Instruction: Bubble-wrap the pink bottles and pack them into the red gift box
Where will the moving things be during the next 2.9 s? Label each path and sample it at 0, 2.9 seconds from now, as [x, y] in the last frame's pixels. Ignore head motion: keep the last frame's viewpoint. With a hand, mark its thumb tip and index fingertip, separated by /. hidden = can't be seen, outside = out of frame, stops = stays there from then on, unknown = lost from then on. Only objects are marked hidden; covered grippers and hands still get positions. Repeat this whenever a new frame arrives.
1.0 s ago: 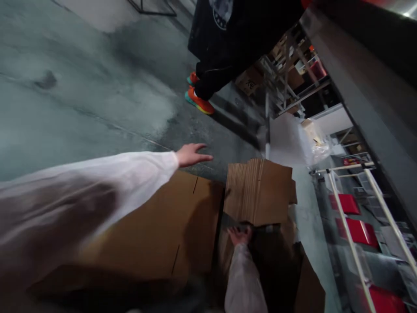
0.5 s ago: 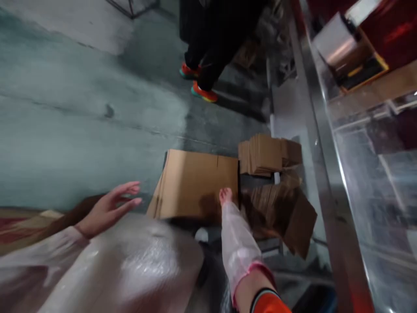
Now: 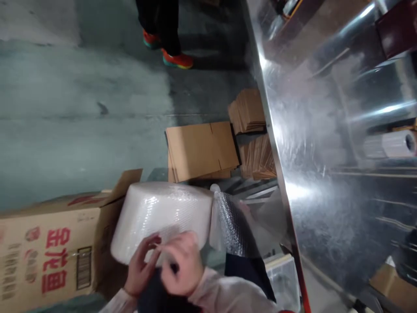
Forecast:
clear bubble wrap sheet: [242, 226] [383, 206]
left hand: [159, 249]/[159, 238] outside
right hand: [167, 259]/[166, 241] outside

